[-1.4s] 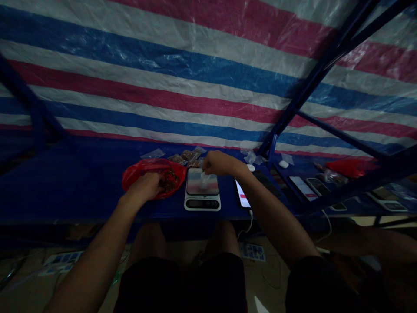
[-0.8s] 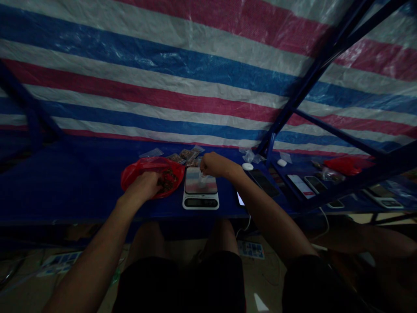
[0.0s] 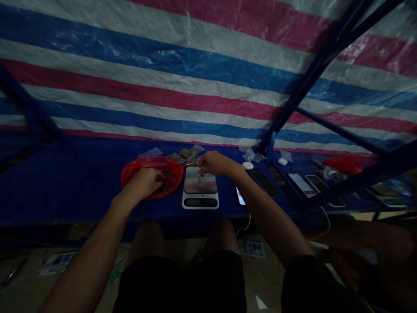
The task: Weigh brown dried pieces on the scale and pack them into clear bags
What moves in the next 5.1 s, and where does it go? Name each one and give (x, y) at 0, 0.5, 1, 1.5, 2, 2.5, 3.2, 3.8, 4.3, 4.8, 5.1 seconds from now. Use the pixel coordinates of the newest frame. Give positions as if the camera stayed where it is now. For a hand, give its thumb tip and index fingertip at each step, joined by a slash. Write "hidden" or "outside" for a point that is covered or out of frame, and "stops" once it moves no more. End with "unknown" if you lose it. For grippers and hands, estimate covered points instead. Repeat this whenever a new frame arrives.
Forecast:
left hand: (160, 182)/(166, 181) (162, 182)/(166, 182) (168, 177)/(172, 177) (199, 167)/(204, 169) (203, 172)/(208, 171) (204, 166)/(211, 166) (188, 170)/(191, 172) (196, 167)/(201, 169) (163, 184)/(168, 181) (172, 176)/(176, 172) (177, 172)/(176, 169)
right hand: (202, 172)/(200, 172) (215, 159)/(215, 164) (226, 171)/(220, 172) (227, 171)/(220, 173) (222, 171)/(217, 174) (205, 181)/(204, 183) (198, 186)/(198, 188) (203, 171)/(201, 171) (213, 167)/(212, 166) (222, 174)/(216, 180) (219, 175)/(214, 183)

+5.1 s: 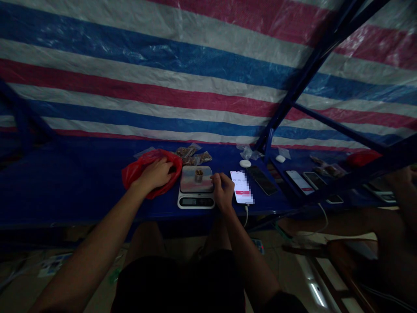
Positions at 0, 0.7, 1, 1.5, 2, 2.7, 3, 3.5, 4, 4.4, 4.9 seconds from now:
left hand: (173, 172)/(173, 169) (170, 176)/(172, 177) (174, 179)/(178, 178) (169, 174)/(174, 177) (188, 167)/(194, 168) (201, 171)/(207, 169) (198, 168)/(202, 168) (196, 168)/(205, 172) (177, 166)/(187, 171) (169, 182)/(175, 185) (167, 183)/(170, 187)

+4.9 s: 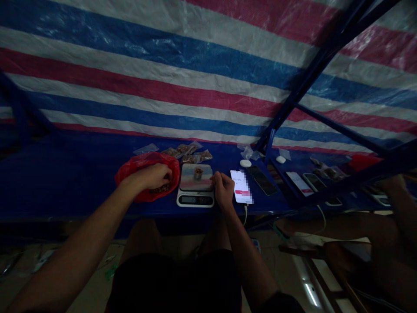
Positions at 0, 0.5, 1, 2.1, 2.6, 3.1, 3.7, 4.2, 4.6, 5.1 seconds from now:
left hand: (167, 181)/(170, 185) (163, 174)/(169, 177) (162, 177)/(165, 178) (199, 169)/(205, 169) (203, 166)/(209, 167) (160, 182)/(166, 184) (161, 184)/(167, 187) (163, 174)/(167, 177) (192, 165)/(196, 167) (201, 167)/(205, 169)

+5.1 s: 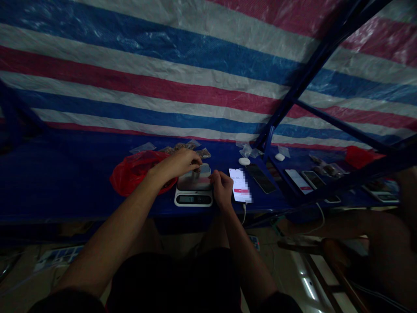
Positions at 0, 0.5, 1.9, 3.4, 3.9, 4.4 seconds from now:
left hand: (199, 166)/(203, 168) (197, 167)/(201, 171) (199, 164)/(203, 165) (136, 157)/(142, 154) (130, 170)/(128, 171) (138, 167)/(134, 156)
right hand: (215, 170)/(210, 182) (215, 169)/(211, 182) (215, 170)/(210, 182) (167, 165)/(170, 153) (167, 155)/(163, 153) (167, 158)/(157, 153)

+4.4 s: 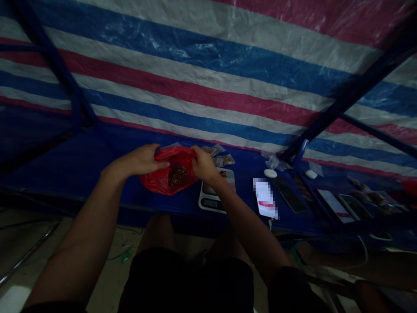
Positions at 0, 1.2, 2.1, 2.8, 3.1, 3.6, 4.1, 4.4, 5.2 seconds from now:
small clear zip bag: (176, 144) (176, 144) (176, 144) (176, 144) (176, 143) (186, 131) (198, 175) (195, 178) (208, 174)
left hand: (170, 164)/(165, 153) (175, 162)/(171, 166) (173, 153)/(173, 141) (185, 140)/(183, 138) (184, 150)/(182, 142) (198, 134)/(199, 117) (202, 184)/(207, 165) (195, 186)/(203, 168) (212, 180)/(215, 166)
right hand: (195, 159)/(186, 153) (186, 158)/(185, 159) (208, 153)/(207, 142) (240, 162)/(235, 160) (234, 178)/(230, 168) (221, 180)/(221, 173) (225, 181)/(225, 173) (225, 183)/(225, 175) (222, 178)/(219, 168)

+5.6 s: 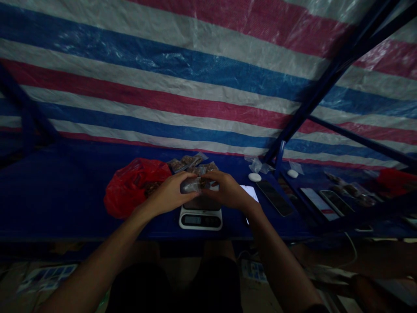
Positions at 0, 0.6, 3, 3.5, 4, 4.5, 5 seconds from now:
small clear zip bag: (191, 185) (194, 182) (181, 171) stops
left hand: (199, 191)/(199, 177) (202, 191)/(202, 169) (151, 198)/(153, 196) (153, 198)/(158, 197) (156, 197)/(160, 195) (155, 202)/(156, 199) (162, 199)/(168, 197)
right hand: (203, 190)/(196, 181) (205, 187)/(193, 179) (166, 187)/(161, 191) (187, 175)/(184, 173) (170, 181)/(164, 181) (162, 193)/(151, 197) (213, 208)/(211, 212)

